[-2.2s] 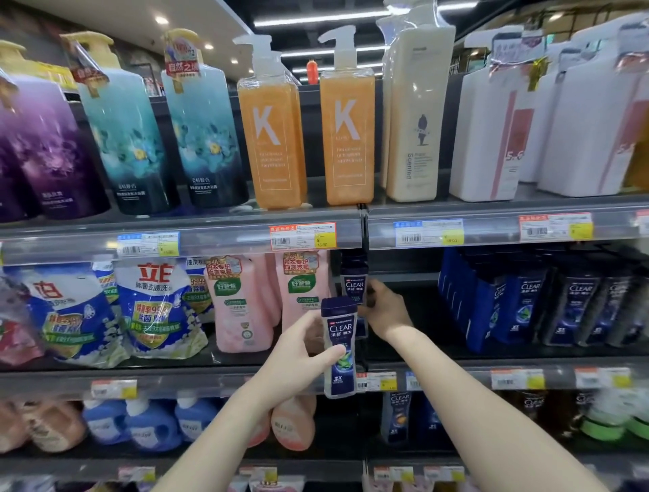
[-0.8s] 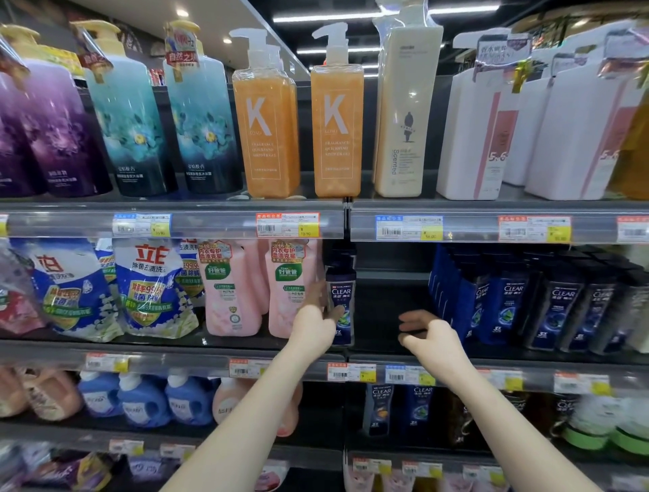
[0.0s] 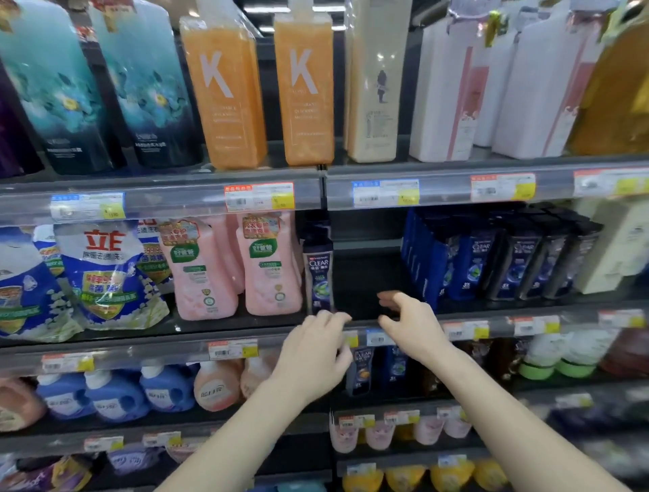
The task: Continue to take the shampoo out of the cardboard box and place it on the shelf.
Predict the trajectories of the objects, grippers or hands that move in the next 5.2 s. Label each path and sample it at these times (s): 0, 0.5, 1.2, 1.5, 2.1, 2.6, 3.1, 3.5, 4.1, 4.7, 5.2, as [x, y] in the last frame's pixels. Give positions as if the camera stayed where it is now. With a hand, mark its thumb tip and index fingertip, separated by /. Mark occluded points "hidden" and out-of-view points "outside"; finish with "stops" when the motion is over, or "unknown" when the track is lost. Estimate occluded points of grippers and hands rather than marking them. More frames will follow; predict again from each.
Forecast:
left hand: [349, 338]/[349, 313] [518, 437]/[515, 402] outside outside outside outside outside outside outside outside outside
right hand: [382, 317]/[379, 292] [600, 445]/[592, 405] outside outside outside outside outside outside outside outside outside

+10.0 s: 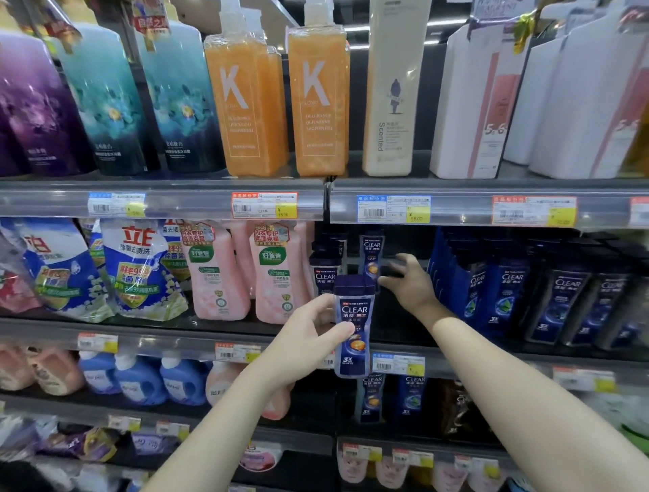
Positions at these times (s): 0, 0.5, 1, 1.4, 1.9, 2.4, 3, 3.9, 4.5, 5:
blue CLEAR shampoo bottle with orange emblem: [354, 327] [392, 302] [382, 285] [378, 276] [376, 276] [376, 275] [372, 274] [385, 290] hidden hidden
left hand: [346, 323]/[355, 305] [388, 295]/[384, 275] [377, 281]/[366, 262] [370, 276]/[357, 256] [371, 272]/[363, 251] [374, 288]/[365, 268] [371, 288]/[365, 268] [463, 465]/[455, 399] outside unknown
right hand: [380, 281]/[397, 258] [426, 311]/[427, 287] [432, 332]/[430, 308] [432, 337]/[424, 313] [423, 329]/[416, 300] [431, 323]/[422, 294] [436, 330]/[429, 305] [526, 462]/[520, 401] unknown

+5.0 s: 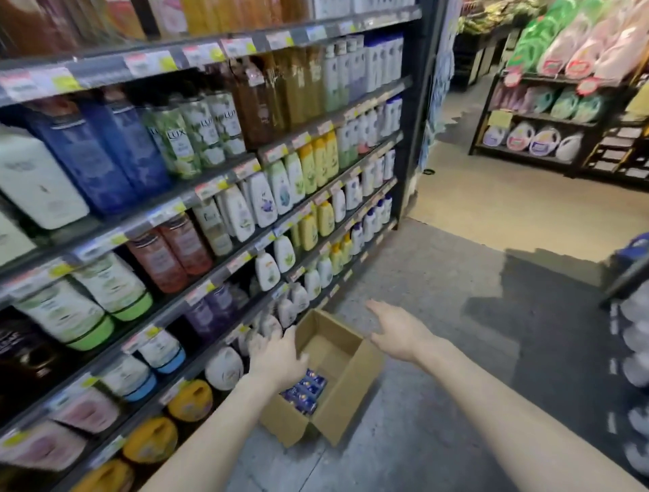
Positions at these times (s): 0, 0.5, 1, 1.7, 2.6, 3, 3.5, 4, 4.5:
blue CLEAR shampoo bottle with orange emblem: [314, 380] [314, 380] [314, 380] [314, 380] [312, 367] [316, 360] [297, 320] [266, 261] [203, 258]
blue CLEAR shampoo bottle with orange emblem: [308, 390] [308, 390] [308, 390] [308, 390] [307, 374] [314, 373] [288, 342] [252, 289] [149, 326]
left hand: [305, 351]/[291, 330] [302, 309]/[290, 306] [285, 328]/[276, 331] [306, 379]/[297, 380] [314, 379]/[298, 374] [319, 373]/[310, 375] [293, 339]/[282, 339] [260, 290]/[241, 283] [165, 325]/[122, 314]
right hand: [371, 331]/[367, 299] [345, 294]/[345, 286] [316, 307]/[317, 306] [309, 366]/[309, 365] [307, 366]/[306, 359] [310, 359]/[309, 351] [294, 322]/[288, 311] [263, 261]/[255, 246] [188, 262]/[173, 230]

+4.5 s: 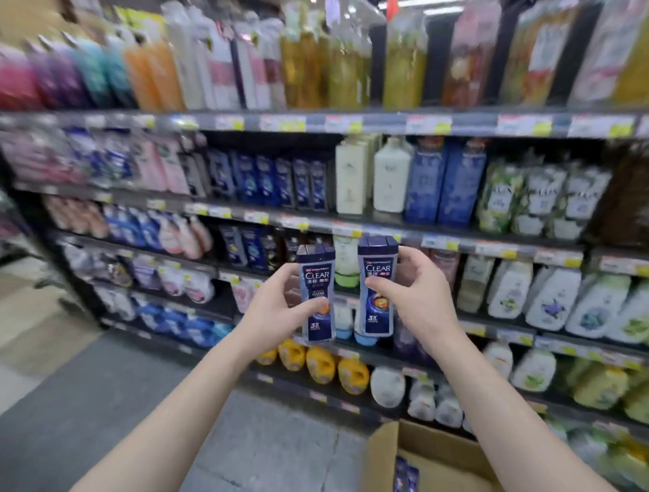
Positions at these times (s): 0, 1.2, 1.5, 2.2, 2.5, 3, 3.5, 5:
blue CLEAR shampoo bottle with orange emblem: [377, 286] [185, 182] [209, 174] [234, 181] [238, 183] [240, 178] [245, 170] [220, 147]
blue CLEAR shampoo bottle with orange emblem: [316, 292] [146, 203] [174, 186] [190, 194] [191, 191] [187, 190] [183, 193] [225, 179]
left hand: [325, 301]/[317, 275] [130, 198]/[132, 185] [162, 179]/[165, 168] [176, 188]/[182, 175] [179, 187]/[182, 175] [176, 187]/[180, 175] [176, 190]/[180, 178] [217, 177]/[223, 168]
right hand: [367, 280]/[382, 254] [173, 173]/[187, 161] [201, 167]/[216, 157] [228, 173]/[245, 165] [234, 190]/[246, 176] [239, 187]/[248, 174] [246, 183]/[250, 170] [223, 185]/[225, 173]

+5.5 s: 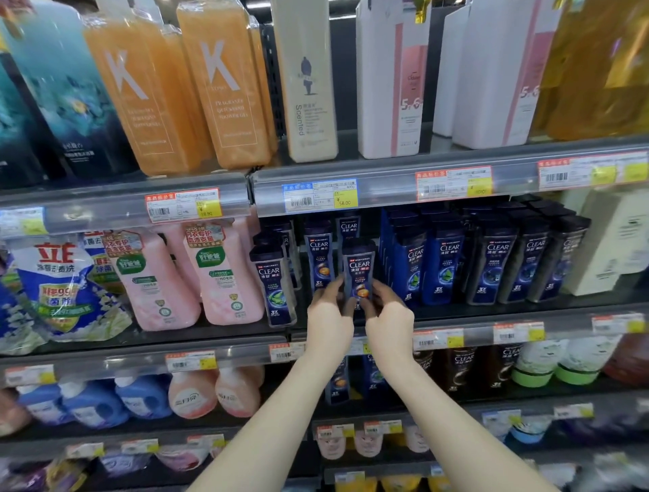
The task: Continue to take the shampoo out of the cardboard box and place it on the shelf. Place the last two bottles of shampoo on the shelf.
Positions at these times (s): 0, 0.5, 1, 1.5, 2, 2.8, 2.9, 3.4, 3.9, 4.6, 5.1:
blue CLEAR shampoo bottle with orange emblem: [359, 276] [358, 267] [354, 258] [353, 253] [354, 258] [354, 258] hidden hidden hidden hidden hidden
left hand: [348, 298]/[341, 272] [351, 288]/[344, 276] [344, 280]/[342, 276] [343, 287]/[337, 279] [346, 370]/[338, 339] outside outside outside outside outside outside
right hand: [364, 300]/[370, 278] [361, 294]/[365, 282] [360, 284]/[363, 279] [357, 286]/[361, 276] [381, 360]/[370, 333] outside outside outside outside outside outside

